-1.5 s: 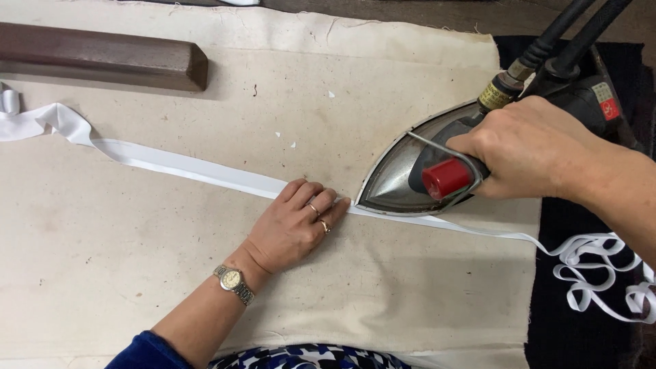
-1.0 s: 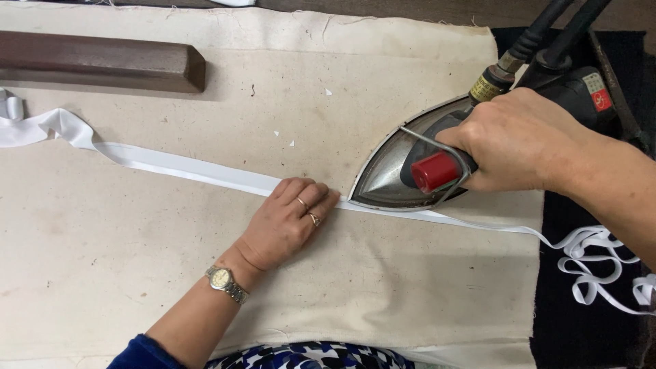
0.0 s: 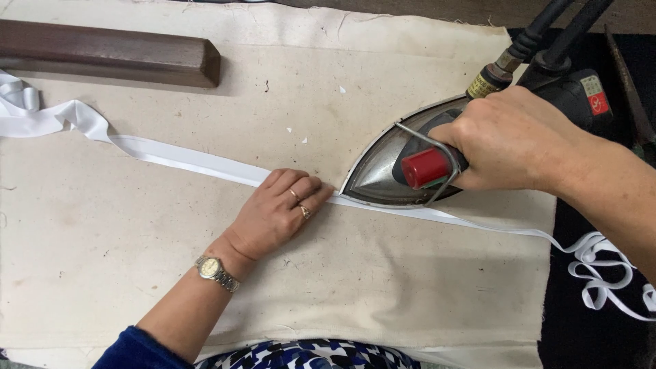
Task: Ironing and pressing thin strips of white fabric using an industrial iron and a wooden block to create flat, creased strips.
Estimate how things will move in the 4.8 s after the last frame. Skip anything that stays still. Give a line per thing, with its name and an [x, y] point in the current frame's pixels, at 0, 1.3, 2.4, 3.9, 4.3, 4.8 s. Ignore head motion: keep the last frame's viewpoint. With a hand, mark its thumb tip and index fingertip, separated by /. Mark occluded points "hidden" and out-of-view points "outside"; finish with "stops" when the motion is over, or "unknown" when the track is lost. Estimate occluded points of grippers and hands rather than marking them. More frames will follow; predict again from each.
industrial steam iron: [466, 146] [437, 141] [407, 137] [373, 134] [372, 133] [359, 130]
long white fabric strip: [302, 190] [270, 191] [240, 188] [204, 181] stops
left hand: [314, 195]/[331, 188] [278, 194]/[291, 185] [248, 189]/[259, 176] [213, 173]/[230, 163] [211, 176]/[225, 171] [213, 175]/[227, 167]
right hand: [447, 169]/[464, 168] [415, 170]/[441, 162] [389, 164]/[411, 161] [364, 156]/[373, 159] [363, 155]/[372, 157] [348, 152]/[358, 154]

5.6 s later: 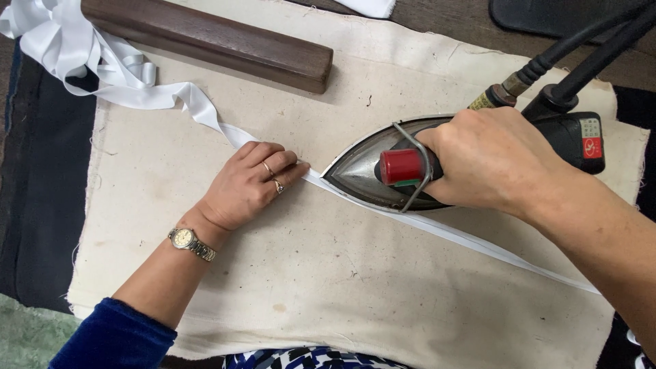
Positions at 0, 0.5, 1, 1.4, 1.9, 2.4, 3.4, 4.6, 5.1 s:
industrial steam iron: [455, 156] [433, 154] [455, 158] [475, 163] [528, 180] [594, 203] [616, 180] stops
dark wooden block: [207, 41] [207, 39] [217, 92] [238, 106] [294, 142] [358, 172] [410, 187] [262, 67] [262, 67]
long white fabric strip: [318, 180] [359, 195] [359, 195] [359, 195] [359, 195] [359, 195] [359, 195] [406, 247] [473, 224]
left hand: [291, 170]/[306, 164] [249, 81]/[259, 27] [236, 130]/[268, 94] [263, 146]/[290, 115] [313, 178]/[347, 145] [379, 204]/[406, 173] [421, 202]/[456, 187] [281, 182]/[293, 156] [266, 148]/[264, 146]
right hand: [438, 176]/[449, 180] [425, 165]/[426, 164] [445, 177]/[447, 172] [465, 185]/[470, 186] [523, 199]/[540, 202] [604, 225]/[609, 224] [621, 177]/outside outside [540, 284]/[542, 269]

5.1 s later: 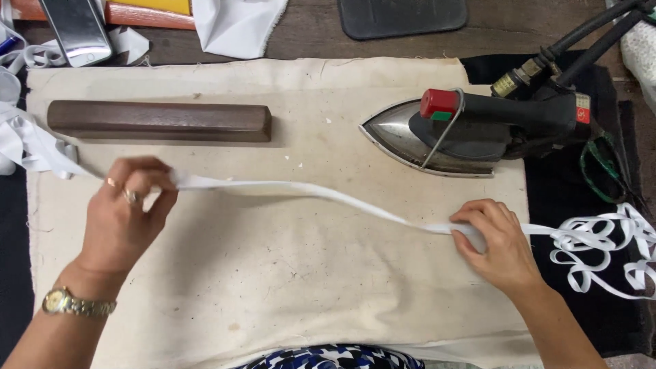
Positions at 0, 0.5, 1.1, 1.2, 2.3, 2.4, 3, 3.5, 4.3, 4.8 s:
industrial steam iron: [475, 129] [475, 129] [475, 129] [475, 129] [475, 129] [475, 129] [475, 129] [475, 129] [473, 130] [469, 159]
long white fabric strip: [323, 192] [309, 205] [303, 203] [301, 203] [346, 205] [347, 204] [360, 206] [366, 208] [359, 208] [352, 206]
left hand: [177, 185]/[172, 184] [187, 204]/[191, 190] [191, 185]/[191, 172] [198, 187]/[201, 176] [320, 203]/[327, 193] [326, 205]/[330, 195] [343, 208]/[344, 199] [344, 215]/[343, 211] [344, 214]/[349, 210] [345, 212]/[349, 208]
right hand: [455, 235]/[452, 221] [462, 232]/[461, 221] [457, 231]/[453, 222] [457, 231]/[453, 222] [405, 224]/[397, 218] [404, 225]/[396, 220] [405, 226]/[397, 221] [407, 226]/[399, 221] [462, 131]/[468, 111] [457, 171]/[471, 172]

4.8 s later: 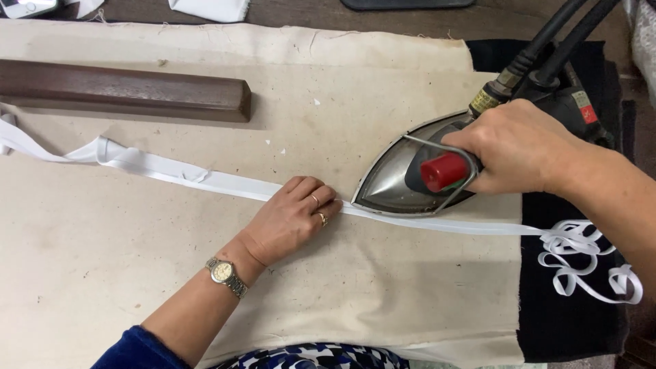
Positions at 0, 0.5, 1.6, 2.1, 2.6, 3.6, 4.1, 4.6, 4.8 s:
industrial steam iron: [469, 154] [463, 154] [448, 151] [437, 148] [431, 147] [408, 138] [400, 136] [392, 134] [387, 131]
long white fabric strip: [343, 207] [342, 208] [325, 205] [315, 204] [309, 204] [293, 204] [280, 201] [276, 201] [275, 201]
left hand: [333, 205]/[337, 201] [334, 206]/[337, 203] [315, 202]/[315, 197] [297, 200]/[310, 192] [293, 202]/[302, 194] [280, 201]/[289, 193] [259, 196]/[271, 189] [256, 195]/[269, 187] [254, 195]/[269, 187]
right hand: [458, 167]/[473, 169] [453, 172]/[465, 170] [435, 170]/[447, 167] [427, 165]/[436, 164] [419, 164]/[428, 161] [397, 158]/[405, 155] [387, 156]/[395, 153] [381, 154]/[387, 149] [379, 153]/[383, 149]

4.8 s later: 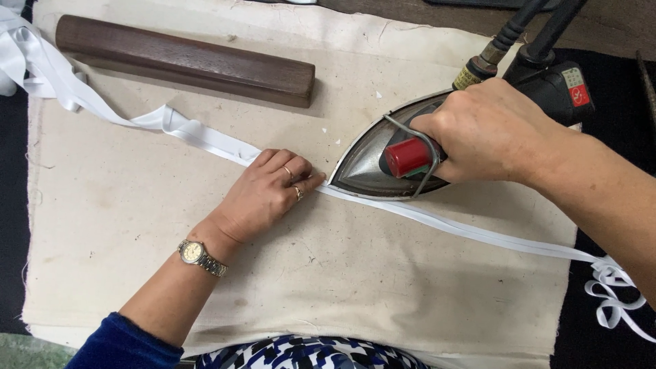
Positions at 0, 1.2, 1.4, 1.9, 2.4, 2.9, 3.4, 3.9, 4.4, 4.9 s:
industrial steam iron: [451, 133] [433, 130] [430, 130] [420, 127] stops
long white fabric strip: [326, 190] [306, 182] [302, 181] [296, 181] [287, 176] stops
left hand: [306, 182]/[322, 175] [283, 172]/[303, 161] [278, 169]/[292, 164] [276, 171]/[292, 165] [254, 159]/[258, 144] [257, 163]/[264, 149] [249, 164]/[259, 161] [254, 166]/[259, 164] [254, 165]/[257, 161] [253, 158]/[249, 166]
right hand: [443, 154]/[447, 151] [418, 149]/[424, 141] [412, 149]/[423, 140] [408, 146]/[414, 136] [401, 146]/[412, 138] [396, 146]/[410, 139] stops

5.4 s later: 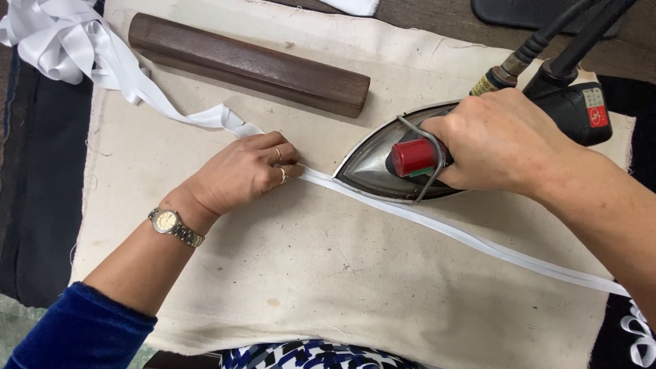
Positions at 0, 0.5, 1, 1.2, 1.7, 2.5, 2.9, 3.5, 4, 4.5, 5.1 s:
industrial steam iron: [466, 144] [457, 140] [444, 136] [437, 134] [436, 132] [430, 134] [432, 133] [438, 133] [479, 142] [539, 169] [602, 188]
dark wooden block: [249, 65] [249, 65] [249, 65] [249, 65] [249, 65] [242, 61] [197, 96] [198, 110] [232, 126] [275, 140] [322, 155]
long white fabric strip: [324, 180] [320, 180] [314, 177] [310, 176] [309, 175] [319, 179] stops
left hand: [293, 167]/[296, 170] [295, 167]/[299, 169] [295, 166]/[299, 169] [294, 165]/[300, 165] [293, 166]/[296, 165] [281, 100]/[306, 57] [231, 135]/[260, 93] [238, 150]/[268, 115] [271, 165]/[298, 129] [312, 180]/[343, 142] [356, 192]/[387, 159]
right hand: [440, 163]/[456, 156] [437, 159]/[449, 150] [428, 153]/[433, 144] [422, 151]/[424, 143] [420, 150]/[422, 142] [415, 146]/[412, 142] [417, 145]/[415, 142] [422, 145]/[417, 146] [460, 159]/[458, 164] [520, 187]/[523, 190] [585, 189]/[594, 197]

